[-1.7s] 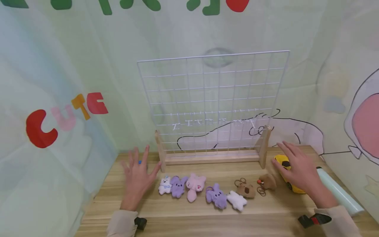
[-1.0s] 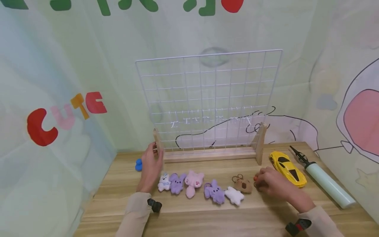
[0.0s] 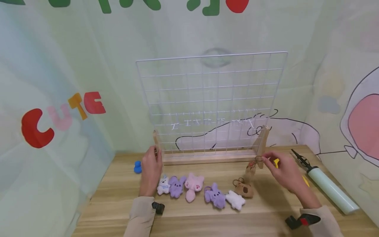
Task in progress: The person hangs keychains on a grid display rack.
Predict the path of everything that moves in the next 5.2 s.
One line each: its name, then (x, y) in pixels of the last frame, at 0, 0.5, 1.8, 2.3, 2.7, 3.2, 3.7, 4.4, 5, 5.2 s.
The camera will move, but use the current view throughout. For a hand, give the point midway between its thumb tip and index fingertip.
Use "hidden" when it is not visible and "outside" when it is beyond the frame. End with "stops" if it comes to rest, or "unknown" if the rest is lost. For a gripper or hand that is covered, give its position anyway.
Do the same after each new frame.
brown capybara plush keychain: (250, 172) (252, 146) (247, 135) stops
brown capybara plush keychain: (244, 190) (244, 190) (244, 190) (244, 190) (244, 190) (241, 179) (245, 180) (244, 179) (242, 176) (239, 169)
right hand: (253, 157) (255, 134) (248, 123) (240, 151) (230, 173) (226, 180) (230, 183) (230, 183) (230, 169) (230, 164)

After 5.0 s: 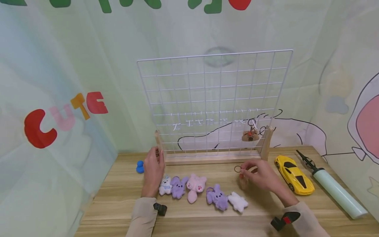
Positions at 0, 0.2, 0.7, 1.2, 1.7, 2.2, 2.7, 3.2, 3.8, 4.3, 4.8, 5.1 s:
brown capybara plush keychain: (245, 178) (241, 170) (243, 165) (241, 151) (237, 141) (236, 141) (234, 138) stops
white plush keychain: (238, 202) (238, 202) (238, 202) (238, 202) (238, 202) (238, 202) (238, 202) (238, 202) (238, 202) (238, 202) (237, 195) (237, 192)
right hand: (233, 170) (233, 165) (236, 154) (240, 139) (239, 130) (239, 129) (235, 127) (235, 132) (235, 150) (221, 185) (221, 195) (224, 194)

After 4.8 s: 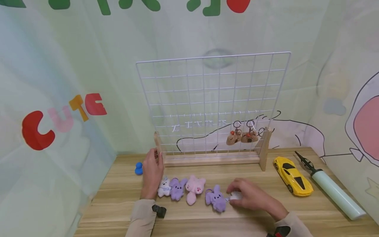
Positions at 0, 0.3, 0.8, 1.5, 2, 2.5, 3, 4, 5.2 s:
white plush keychain: (236, 197) (236, 194) (237, 192) (223, 182) (228, 171) (226, 169) (226, 154) (220, 140) (221, 135)
right hand: (220, 197) (223, 196) (224, 193) (222, 172) (221, 162) (221, 158) (222, 141) (218, 127) (217, 149)

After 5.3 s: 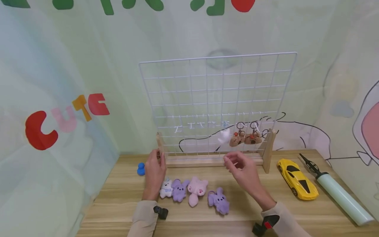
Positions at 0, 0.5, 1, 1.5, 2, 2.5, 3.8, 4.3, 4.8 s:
purple bunny plush keychain: (220, 201) (220, 204) (221, 205) (225, 205) (225, 204) (229, 206) (218, 182) (211, 159) (208, 147)
right hand: (217, 158) (204, 191) (206, 189) (211, 191) (214, 190) (217, 191) (212, 169) (208, 145) (207, 131)

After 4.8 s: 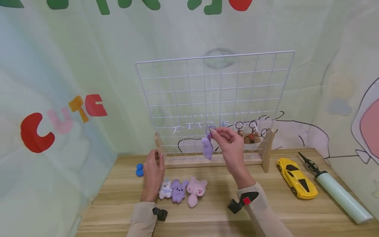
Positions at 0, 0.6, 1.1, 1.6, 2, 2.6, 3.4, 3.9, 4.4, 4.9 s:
purple bunny plush keychain: (207, 147) (208, 142) (209, 140) stops
right hand: (206, 131) (207, 129) (206, 128) (207, 127) (209, 127) (208, 129) (210, 132) (201, 168) (196, 183) (195, 184)

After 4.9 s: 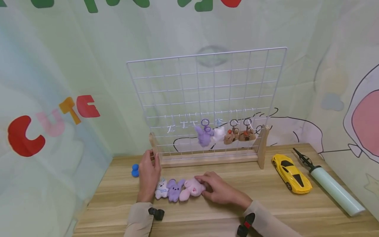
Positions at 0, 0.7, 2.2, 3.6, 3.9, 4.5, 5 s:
pink plush keychain: (193, 188) (192, 190) (209, 169) (189, 143) stops
right hand: (191, 183) (195, 185) (202, 158) (188, 127) (188, 126) (191, 125) (187, 135)

